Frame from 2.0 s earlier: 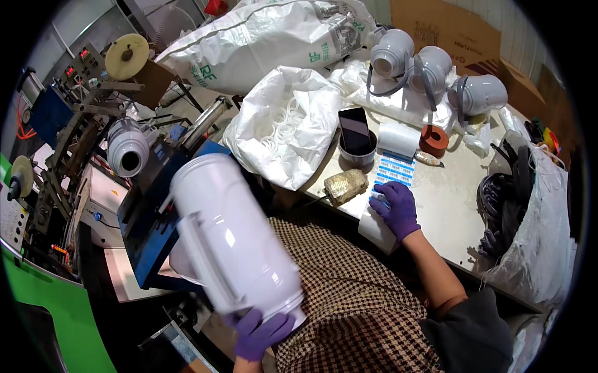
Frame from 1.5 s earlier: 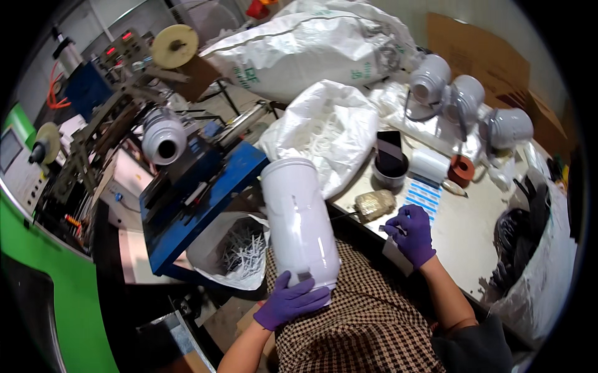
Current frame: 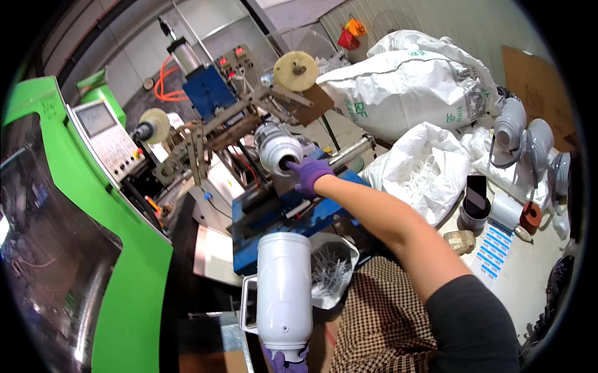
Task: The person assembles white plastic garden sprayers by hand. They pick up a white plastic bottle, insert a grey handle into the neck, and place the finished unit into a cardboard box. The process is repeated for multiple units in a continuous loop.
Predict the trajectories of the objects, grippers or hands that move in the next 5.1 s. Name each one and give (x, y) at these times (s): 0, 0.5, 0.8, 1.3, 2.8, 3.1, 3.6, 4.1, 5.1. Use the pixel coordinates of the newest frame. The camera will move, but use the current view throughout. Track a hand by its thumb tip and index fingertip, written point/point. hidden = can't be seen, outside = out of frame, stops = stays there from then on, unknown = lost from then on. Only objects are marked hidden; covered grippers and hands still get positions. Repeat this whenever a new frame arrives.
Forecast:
white plastic flask shell: (284, 294) (246, 224) (278, 147) (278, 152) stops
white plastic flask shell: (278, 149) (401, 263) (398, 298) (388, 296) (386, 302) (375, 278) (412, 286) (415, 293) (392, 301)
grey curved carry handle: hidden hidden hidden hidden (554, 246) (542, 161) (392, 174) (397, 184) (384, 172)
left hand: (280, 353)/(267, 335) (254, 277)/(225, 261) (296, 177)/(304, 156) (379, 217)/(392, 187) (373, 300)/(373, 277) (337, 216)/(338, 212) (362, 229)/(376, 215) (382, 225)/(395, 218) (328, 210)/(375, 222)
right hand: (299, 187)/(293, 167) (452, 261)/(465, 253) (417, 280)/(429, 265) (404, 265)/(396, 233) (552, 265)/(554, 262) (566, 190)/(565, 174) (417, 179)/(401, 169) (450, 183)/(414, 187) (435, 197)/(407, 187)

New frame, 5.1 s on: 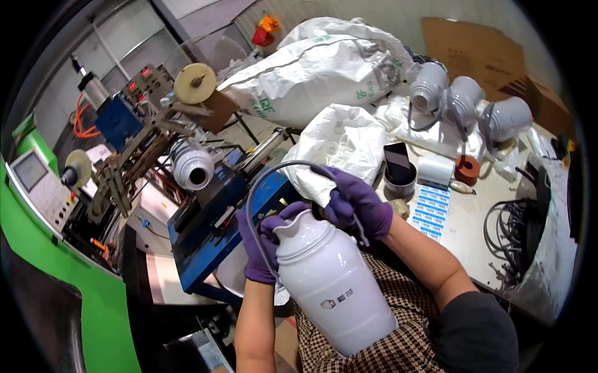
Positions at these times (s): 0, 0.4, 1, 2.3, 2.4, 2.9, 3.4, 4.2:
white plastic flask shell: (332, 284) (351, 274) (365, 267) (535, 133) (535, 135) hidden hidden hidden
white plastic flask shell: hidden hidden hidden hidden hidden outside outside (247, 322)
grey curved carry handle: (285, 164) (290, 154) (314, 148) hidden hidden hidden hidden hidden
left hand: (242, 211)/(288, 214) (259, 204)/(297, 203) (291, 194)/(319, 190) (309, 291)/(313, 288) (296, 290)/(307, 287) outside outside (227, 363)/(233, 350)
right hand: (342, 177)/(313, 173) (328, 176)/(314, 172) (367, 152)/(342, 166) (513, 119)/(517, 116) (500, 119)/(503, 113) outside (330, 314)/(311, 317) (306, 324)/(284, 271)

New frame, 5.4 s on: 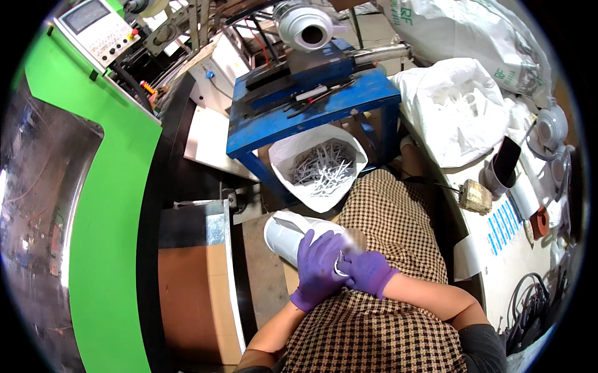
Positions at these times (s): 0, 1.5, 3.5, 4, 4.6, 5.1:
white plastic flask shell: (304, 241) (280, 230) (453, 219) (459, 204) (493, 170) (479, 167)
left hand: (348, 259)/(342, 243) (291, 264)/(243, 231) (385, 257)/(387, 229) (395, 259)/(401, 234) (390, 246)/(376, 236) (393, 231)/(400, 231)
right hand: (348, 282)/(342, 271) (463, 103)/(461, 90) (370, 263)/(370, 258) (387, 272)/(382, 261) (505, 254)/(515, 241) (485, 243)/(490, 240)

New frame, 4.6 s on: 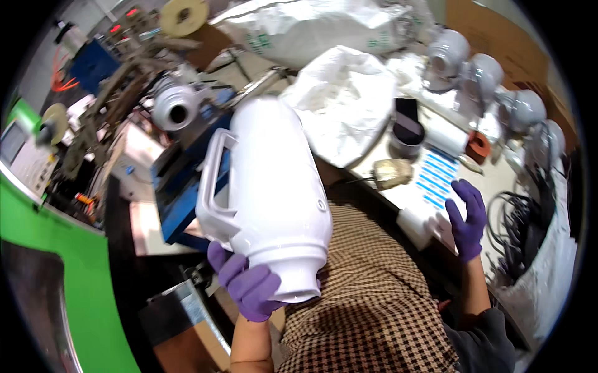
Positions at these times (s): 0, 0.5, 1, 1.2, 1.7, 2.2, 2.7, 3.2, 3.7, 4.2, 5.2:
white plastic flask shell: (175, 104) (175, 104) (175, 104) (175, 104) (175, 104) (175, 104) (175, 99) (327, 239) (304, 253) (358, 242) (383, 225)
white plastic flask shell: (276, 200) (330, 171) (334, 175) (332, 174) (333, 177) (285, 191) (208, 254) (158, 153) (164, 99) (137, 137) (137, 137)
small blue and white sticker: hidden (429, 196) (431, 199) (427, 180) (338, 122) (311, 121) (237, 108) (164, 103) hidden hidden hidden
left hand: (298, 274)/(276, 273) (323, 247)/(327, 245) (333, 255)/(343, 255) (332, 256)/(343, 255) (333, 259)/(345, 256) (323, 249)/(284, 231) (244, 312)/(222, 303) (191, 201)/(162, 183) (196, 112)/(197, 98) (335, 239)/(341, 210) (364, 213)/(368, 196)
right hand: (449, 206)/(453, 189) (428, 204)/(432, 199) (429, 202)/(433, 196) (409, 178)/(415, 173) (336, 121)/(344, 125) (315, 97)/(317, 100) (206, 129)/(200, 112) (377, 185)/(378, 172) (297, 232)/(310, 208) (352, 145)/(352, 139) (488, 227)/(490, 224)

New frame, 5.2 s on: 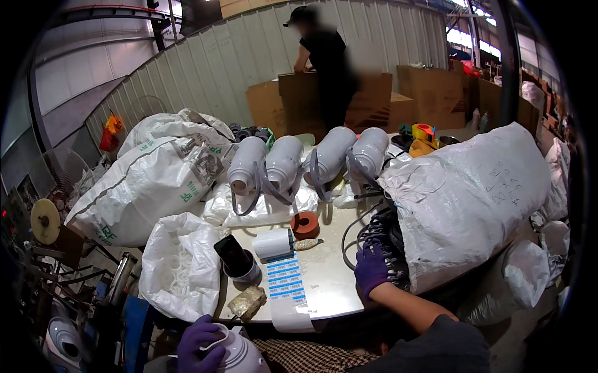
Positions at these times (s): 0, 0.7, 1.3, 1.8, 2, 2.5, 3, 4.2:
white plastic flask shell: (234, 356) (194, 364) outside outside outside outside outside (224, 354)
grey curved carry handle: (348, 233) (331, 212) (185, 236) (132, 313) (136, 310) (240, 349) (115, 323) (168, 248)
left hand: (224, 352)/(219, 341) (124, 351)/(124, 341) (162, 351)/(163, 336) (149, 369)/(152, 355) (155, 356)/(158, 342) outside (138, 367)/(162, 361) (196, 364)/(187, 355)
right hand: (360, 265)/(361, 260) (341, 236)/(341, 231) (248, 256)/(230, 261) (183, 297)/(170, 301) (184, 291)/(167, 301) (166, 358)/(149, 345) (162, 318)/(150, 334) (209, 297)/(201, 294)

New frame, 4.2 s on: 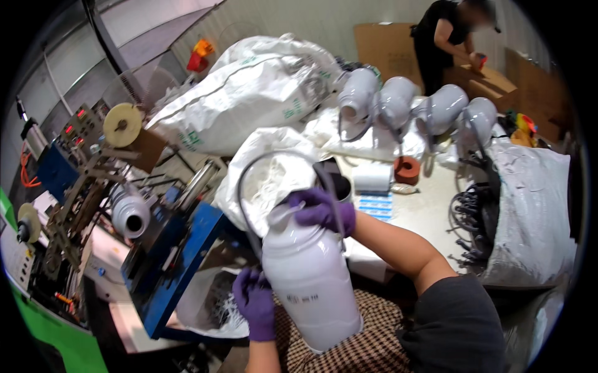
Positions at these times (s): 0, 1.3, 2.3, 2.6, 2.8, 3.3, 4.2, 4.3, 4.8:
white plastic flask shell: (308, 280) hidden hidden hidden hidden hidden (415, 85) stops
white plastic flask shell: hidden outside (232, 335) (250, 357) outside outside (239, 313) (235, 310) (209, 320)
grey curved carry handle: (276, 152) hidden hidden hidden hidden hidden (428, 99) stops
white plastic sprue: hidden outside (265, 294) (237, 363) outside outside hidden hidden hidden
left hand: (256, 281)/(251, 270) outside outside (265, 367)/(210, 357) outside/(234, 368) outside (287, 324)/(283, 310) (282, 322)/(277, 310) (208, 323)/(178, 321)
right hand: (305, 213)/(296, 209) (341, 201)/(333, 186) (264, 333)/(249, 294) outside/(216, 349) outside/(231, 358) outside (305, 348)/(295, 341) (299, 341)/(288, 340) (254, 264)/(243, 262)

